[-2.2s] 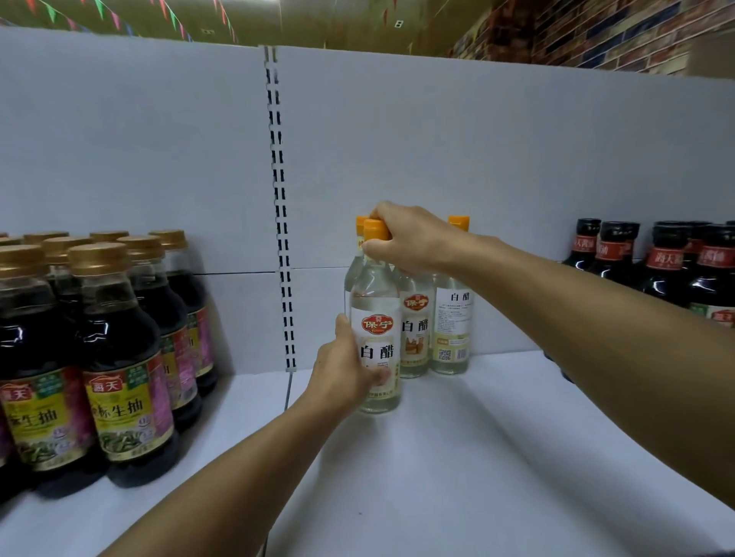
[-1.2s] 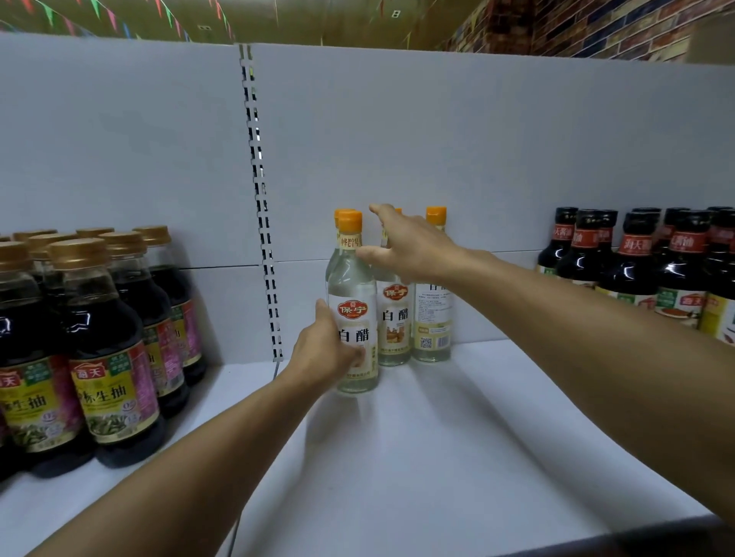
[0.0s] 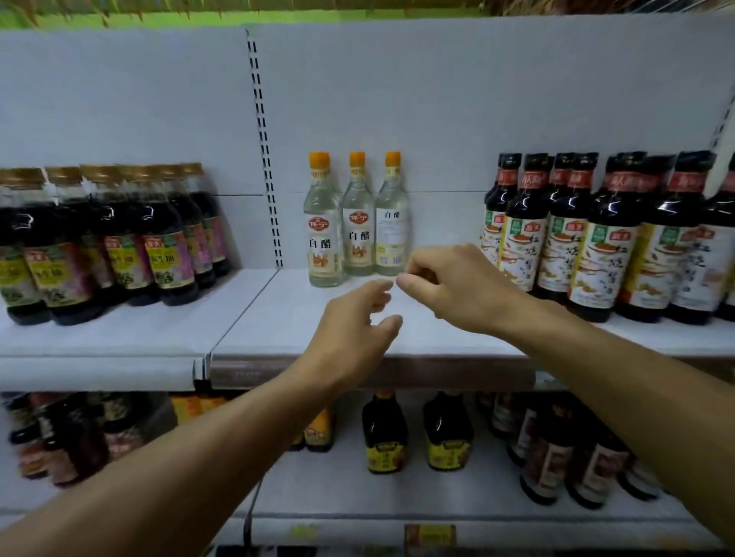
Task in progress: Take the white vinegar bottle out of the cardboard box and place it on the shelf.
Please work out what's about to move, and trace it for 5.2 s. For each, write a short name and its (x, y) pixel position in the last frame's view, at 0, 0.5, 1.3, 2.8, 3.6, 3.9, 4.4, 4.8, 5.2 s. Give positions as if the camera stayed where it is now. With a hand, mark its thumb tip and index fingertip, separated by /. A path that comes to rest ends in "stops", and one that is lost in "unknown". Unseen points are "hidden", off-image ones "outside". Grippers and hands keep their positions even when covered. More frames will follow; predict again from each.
white vinegar bottle with orange cap: hidden hidden outside outside outside outside outside outside (345, 535)
left hand: (398, 312)/(392, 273) (373, 424)/(384, 393) outside outside outside outside outside outside outside/(388, 493)
right hand: (396, 273)/(411, 287) (364, 383)/(372, 398) outside outside outside outside outside outside (355, 477)/(380, 470)

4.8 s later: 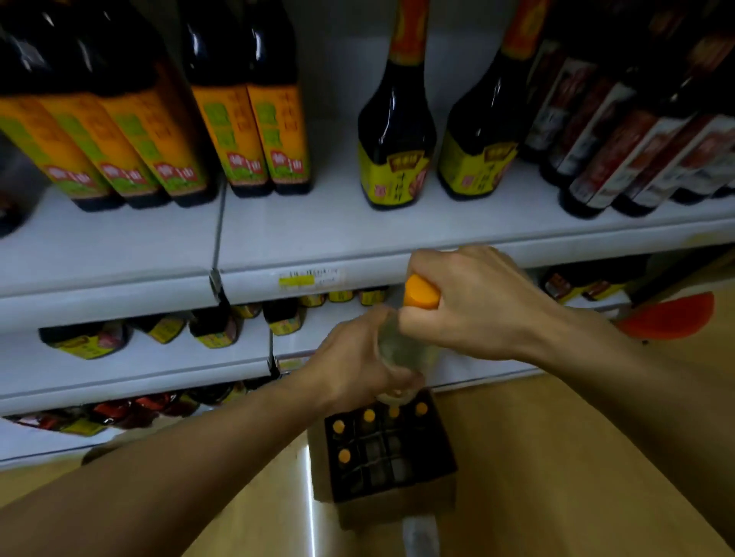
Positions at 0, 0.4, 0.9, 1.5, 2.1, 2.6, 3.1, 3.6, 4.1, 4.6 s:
white vinegar bottle with orange cap: (407, 345) (510, 183) hidden hidden outside outside outside outside outside outside
left hand: (426, 377)/(410, 315) (536, 244)/(485, 161) unknown
right hand: (398, 314)/(433, 302) outside unknown

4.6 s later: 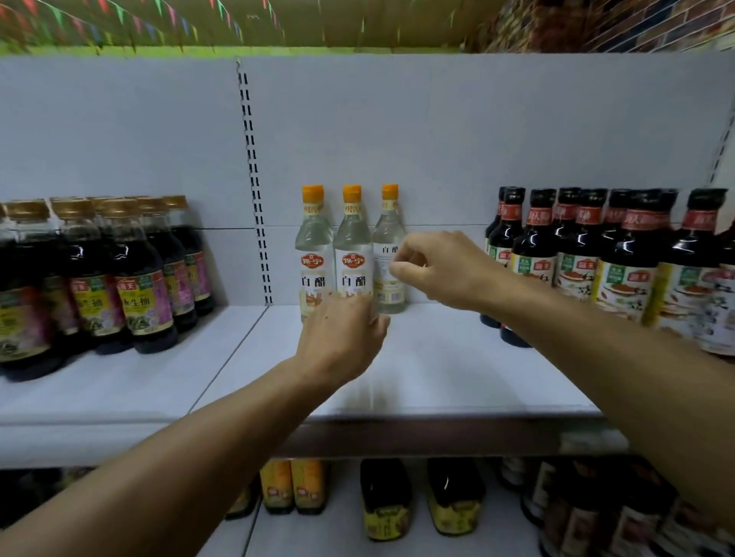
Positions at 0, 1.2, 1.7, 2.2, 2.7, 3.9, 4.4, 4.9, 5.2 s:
left hand: (386, 309)/(371, 322) outside outside outside outside outside outside outside outside
right hand: (392, 261)/(397, 267) outside outside outside outside outside outside outside outside

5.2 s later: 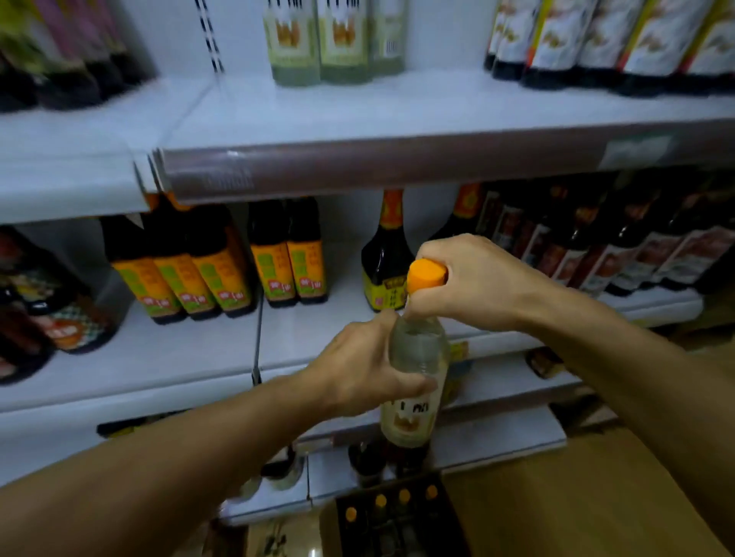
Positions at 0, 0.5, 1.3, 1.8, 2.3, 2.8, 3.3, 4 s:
white vinegar bottle with orange cap: (416, 362) (458, 199) outside outside (404, 28) (396, 31) (391, 32) (377, 55)
left hand: (437, 381)/(418, 327) (528, 155)/(490, 120) outside outside (419, 10)/(389, 25) (408, 9)/(382, 26) (405, 3)/(384, 13) outside
right hand: (403, 305)/(435, 292) outside outside outside outside outside outside outside

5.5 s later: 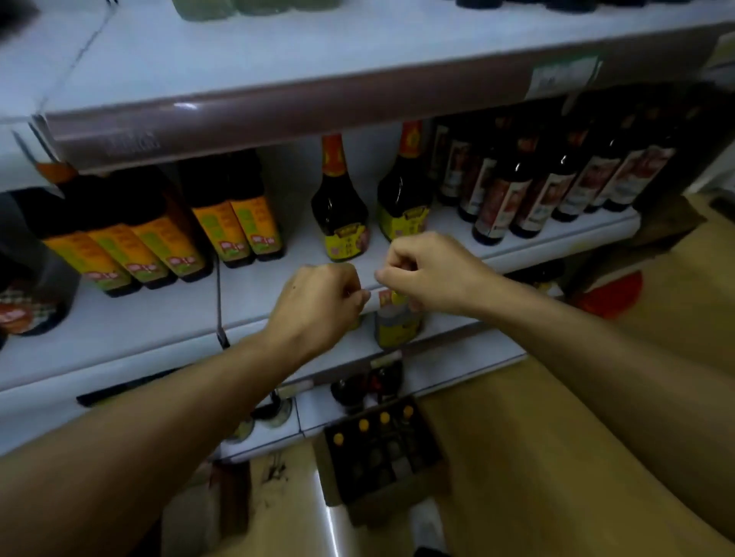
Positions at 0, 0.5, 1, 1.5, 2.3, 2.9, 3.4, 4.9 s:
white vinegar bottle with orange cap: (408, 426) (408, 426) (408, 426) (406, 415) (404, 416) (411, 409) (415, 388) (381, 33)
left hand: (367, 284)/(355, 297) (373, 391)/(369, 400) (394, 430)/(394, 430) (403, 431)/(401, 423) (400, 431)/(397, 421) (410, 426)/(406, 400) (422, 410)/(418, 364) (422, 49)/(394, 21)
right hand: (377, 267)/(397, 280) (407, 370)/(421, 380) (421, 413)/(425, 421) (408, 404)/(407, 407) (408, 410)/(406, 399) (416, 401)/(416, 387) (418, 380)/(421, 368) outside

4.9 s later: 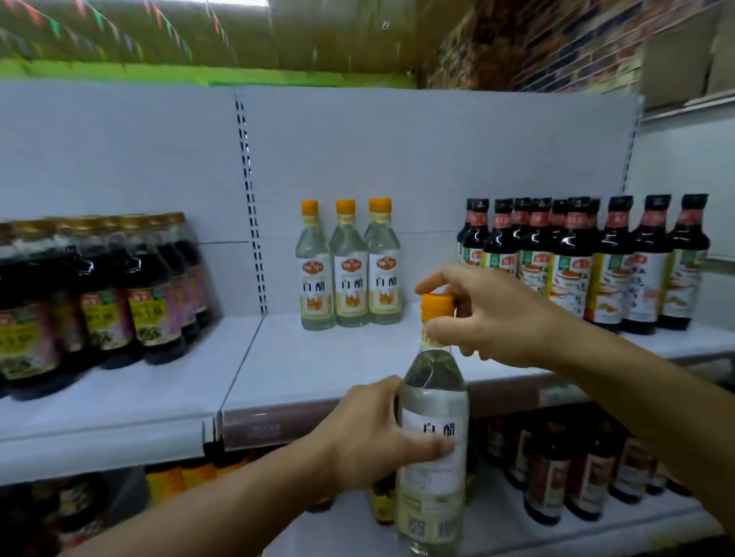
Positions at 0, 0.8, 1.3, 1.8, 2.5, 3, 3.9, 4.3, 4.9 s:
white vinegar bottle with orange cap: (433, 434) (392, 268) (321, 275) (305, 276) (301, 278) (308, 273) (311, 272) (315, 271) (334, 276)
left hand: (455, 438)/(439, 403) (404, 282)/(387, 257) (336, 324)/(327, 296) (320, 323)/(312, 302) (328, 316)/(310, 290) (317, 316)/(314, 297) (318, 304)/(310, 287) (329, 303)/(324, 285) (380, 359)/(371, 337)
right hand: (427, 325)/(414, 290) (378, 169)/(376, 158) (312, 202)/(311, 190) (297, 213)/(298, 201) (275, 214)/(304, 209) (289, 206)/(319, 210) (300, 216)/(320, 204) (329, 233)/(344, 237) (383, 302)/(398, 318)

